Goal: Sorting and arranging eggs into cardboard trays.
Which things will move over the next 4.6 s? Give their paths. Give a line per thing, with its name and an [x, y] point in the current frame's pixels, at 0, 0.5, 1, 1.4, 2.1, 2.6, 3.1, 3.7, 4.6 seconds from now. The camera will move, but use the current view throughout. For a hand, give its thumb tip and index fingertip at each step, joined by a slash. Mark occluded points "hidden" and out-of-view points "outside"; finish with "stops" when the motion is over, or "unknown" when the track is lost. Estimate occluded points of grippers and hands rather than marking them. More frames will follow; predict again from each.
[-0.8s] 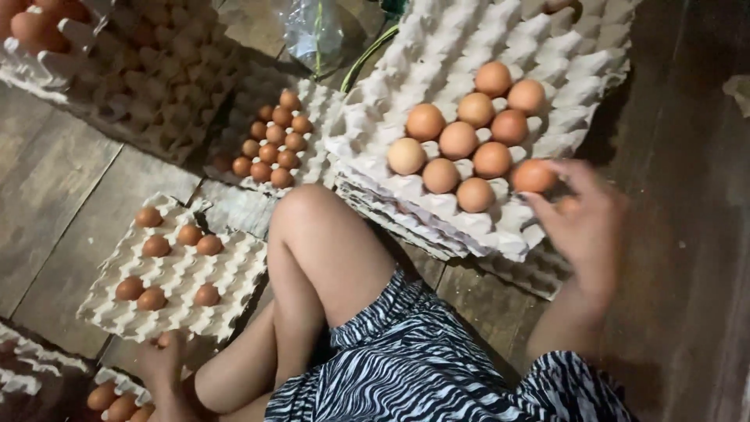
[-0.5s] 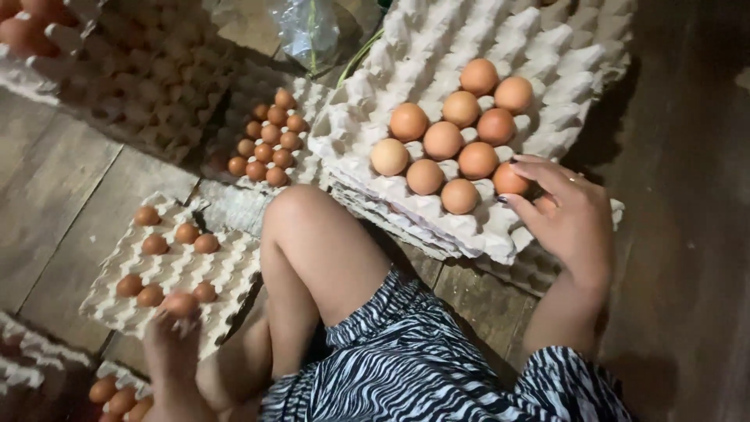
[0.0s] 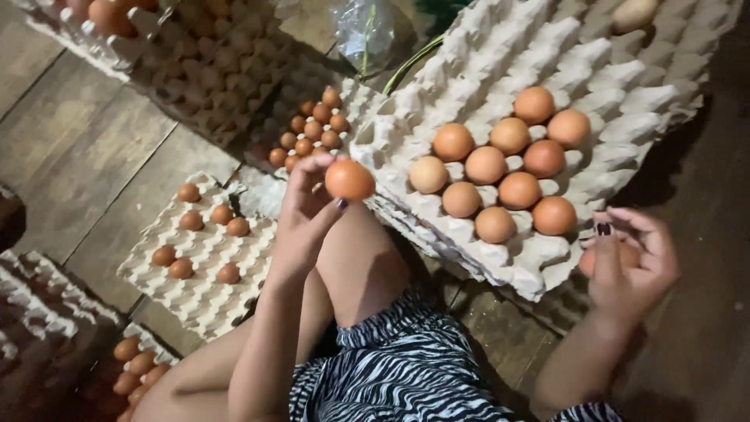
brown egg: [609, 259] [603, 292] [374, 292] [307, 246] [280, 163] [270, 129] [263, 131] stops
brown egg: [349, 181] [419, 120] [427, 115] [427, 115] [427, 115] hidden hidden hidden hidden
brown egg: [229, 273] [229, 273] [229, 273] [229, 273] [229, 268] [230, 268] [214, 283] [210, 279] hidden
brown egg: [238, 227] [238, 227] [238, 227] [238, 227] [238, 227] [238, 227] [231, 229] [222, 231] [228, 196]
left hand: [344, 199]/[329, 160] [397, 134]/[424, 97] [337, 150]/[341, 102] [201, 294]/[207, 310] [242, 275]/[224, 260] [235, 273]/[221, 262] [198, 280]/[216, 270] [183, 284]/[200, 261] [264, 274]/[237, 259]
right hand: [609, 232]/[615, 210] [638, 280]/[638, 272] [377, 255]/[360, 269] [305, 265]/[308, 226] [275, 128]/[284, 112] [278, 135]/[286, 125] [219, 239]/[216, 207] [185, 210]/[211, 239] [231, 203]/[229, 193]

